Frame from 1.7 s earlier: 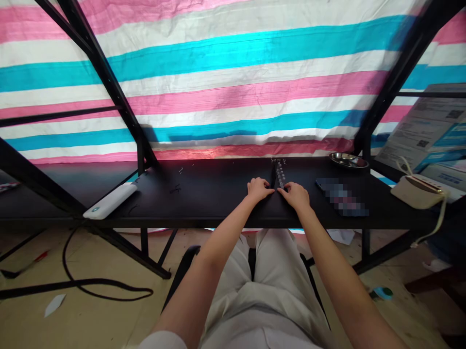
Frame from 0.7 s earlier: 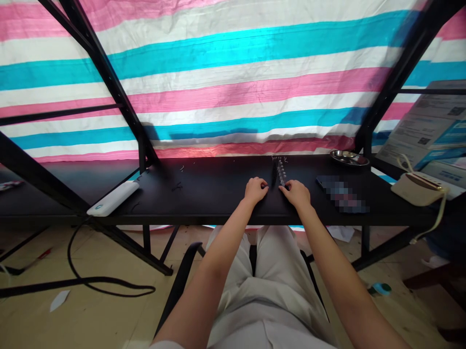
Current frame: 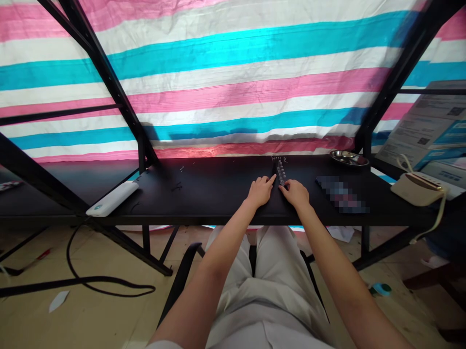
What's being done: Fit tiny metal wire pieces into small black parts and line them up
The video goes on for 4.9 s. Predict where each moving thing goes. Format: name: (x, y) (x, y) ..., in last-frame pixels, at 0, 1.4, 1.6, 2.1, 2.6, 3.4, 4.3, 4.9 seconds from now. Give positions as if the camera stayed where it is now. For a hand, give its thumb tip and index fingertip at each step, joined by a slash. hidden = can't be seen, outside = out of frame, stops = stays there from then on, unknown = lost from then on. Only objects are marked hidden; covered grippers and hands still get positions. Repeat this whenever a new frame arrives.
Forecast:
small black part: hidden (273, 180) (273, 180) (273, 181) (271, 178) (231, 166) (209, 173) (210, 173)
tiny metal wire piece: hidden (278, 184) (277, 184) (275, 183) (273, 182) (234, 163) (211, 178) (211, 178)
left hand: (271, 187)/(276, 176) (268, 177)/(270, 174) (268, 177)/(271, 175) (271, 181)/(271, 180) (273, 182)/(270, 175) (235, 171)/(234, 171) (214, 179)/(209, 178) (265, 182)/(269, 169)
right hand: (280, 186)/(284, 186) (277, 187)/(277, 188) (277, 187)/(277, 187) (276, 187)/(276, 186) (273, 185)/(274, 188) (258, 185)/(255, 178) (267, 182)/(265, 179) (284, 177)/(289, 172)

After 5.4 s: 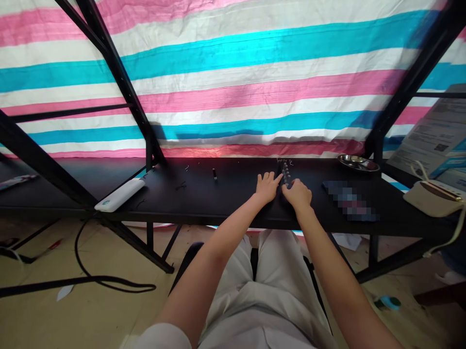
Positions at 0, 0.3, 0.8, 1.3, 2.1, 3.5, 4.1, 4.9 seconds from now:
small black part: hidden (277, 179) (246, 176) (249, 178) (247, 178) (219, 174) stops
tiny metal wire piece: hidden hidden (284, 185) (265, 181) (250, 179) (218, 180) stops
left hand: (277, 184)/(283, 176) (275, 181)/(277, 180) (245, 177)/(245, 176) (246, 179)/(245, 178) (246, 181)/(246, 180) (205, 177)/(212, 177) (263, 184)/(267, 173) (274, 179)/(273, 178)
right hand: (284, 185)/(291, 184) (285, 186)/(289, 185) (284, 186)/(288, 186) (269, 188)/(269, 188) (251, 183)/(253, 182) (220, 182)/(224, 178) (299, 164)/(300, 160) (284, 185)/(288, 182)

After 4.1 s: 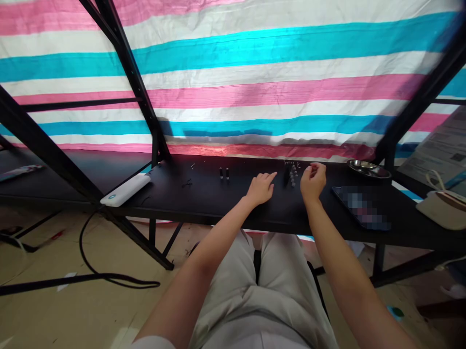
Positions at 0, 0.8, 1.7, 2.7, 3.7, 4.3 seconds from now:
small black part: hidden (284, 178) (257, 179) (263, 181) (265, 184) (266, 186)
tiny metal wire piece: hidden hidden (283, 179) (270, 182) (270, 184) (270, 186)
left hand: (272, 185)/(277, 174) (284, 181)/(282, 180) (256, 179)/(257, 179) (260, 181)/(260, 180) (265, 186)/(264, 183) (266, 189)/(266, 188)
right hand: (312, 167)/(312, 163) (293, 187)/(296, 185) (285, 187)/(286, 187) (276, 188)/(277, 187) stops

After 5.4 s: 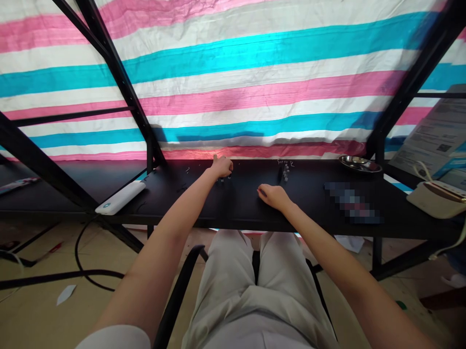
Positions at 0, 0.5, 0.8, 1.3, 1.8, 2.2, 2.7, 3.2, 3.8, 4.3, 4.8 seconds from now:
tiny metal wire piece: hidden hidden hidden hidden hidden hidden hidden hidden (284, 178) (272, 176) (261, 180)
left hand: (229, 173)/(231, 172) (228, 174)/(229, 174) (226, 174)/(229, 174) (227, 174)/(227, 174) (227, 175)/(226, 174) (230, 173)/(233, 168) (270, 182)/(277, 167) (277, 179)/(282, 171) (257, 179)/(256, 178) (250, 182)/(250, 181) (250, 182)/(250, 181)
right hand: (259, 191)/(260, 192) (259, 191)/(260, 192) (259, 191)/(261, 193) (260, 191)/(261, 193) (260, 191)/(261, 192) (261, 190)/(262, 191) (291, 181)/(292, 177) (283, 181)/(290, 179) (284, 180)/(287, 180) (275, 183)/(275, 182) (265, 182)/(265, 182)

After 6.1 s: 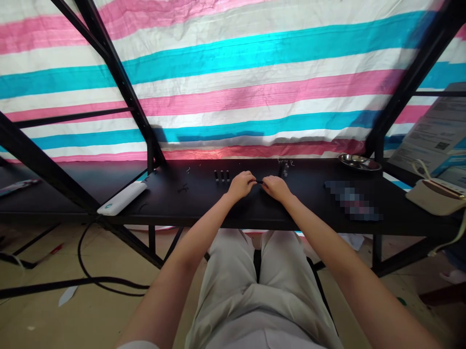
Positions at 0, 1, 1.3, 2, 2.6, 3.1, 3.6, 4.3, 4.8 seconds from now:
small black part: (258, 181) (234, 174) stops
small black part: hidden hidden hidden hidden hidden hidden (279, 169) (254, 177) (255, 179)
tiny metal wire piece: (261, 181) (234, 179) stops
left hand: (256, 182)/(257, 183) (233, 170)/(233, 170) (231, 171)/(232, 171) (231, 173)/(233, 171) (253, 163)/(258, 156) (278, 177)/(283, 162) (277, 173)/(278, 172) (255, 178)/(253, 181) (255, 179)/(254, 182)
right hand: (262, 184)/(263, 185) (263, 183)/(260, 182) (263, 183)/(261, 182) (264, 183)/(261, 182) (289, 172)/(288, 173) (287, 178)/(290, 177) (287, 178)/(290, 177) (282, 176)/(287, 175) (284, 176)/(287, 176)

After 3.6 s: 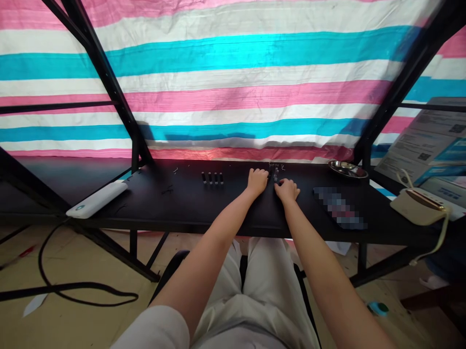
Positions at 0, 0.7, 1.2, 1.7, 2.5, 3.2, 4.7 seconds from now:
small black part: (269, 174) (242, 181) (243, 184) (243, 183) (245, 185) (246, 186) (228, 178)
tiny metal wire piece: hidden hidden (273, 179) (254, 181) (253, 184) (250, 186) (228, 182)
left hand: (267, 178)/(267, 177) (243, 182)/(241, 185) (243, 184)/(242, 187) (243, 184)/(242, 186) (245, 185)/(243, 186) (245, 188)/(245, 186) (232, 174)/(229, 176)
right hand: (277, 184)/(280, 182) (272, 181)/(277, 180) (274, 181)/(277, 181) (259, 187)/(260, 185) (257, 187)/(257, 186) (252, 188)/(254, 189) (252, 188)/(251, 182)

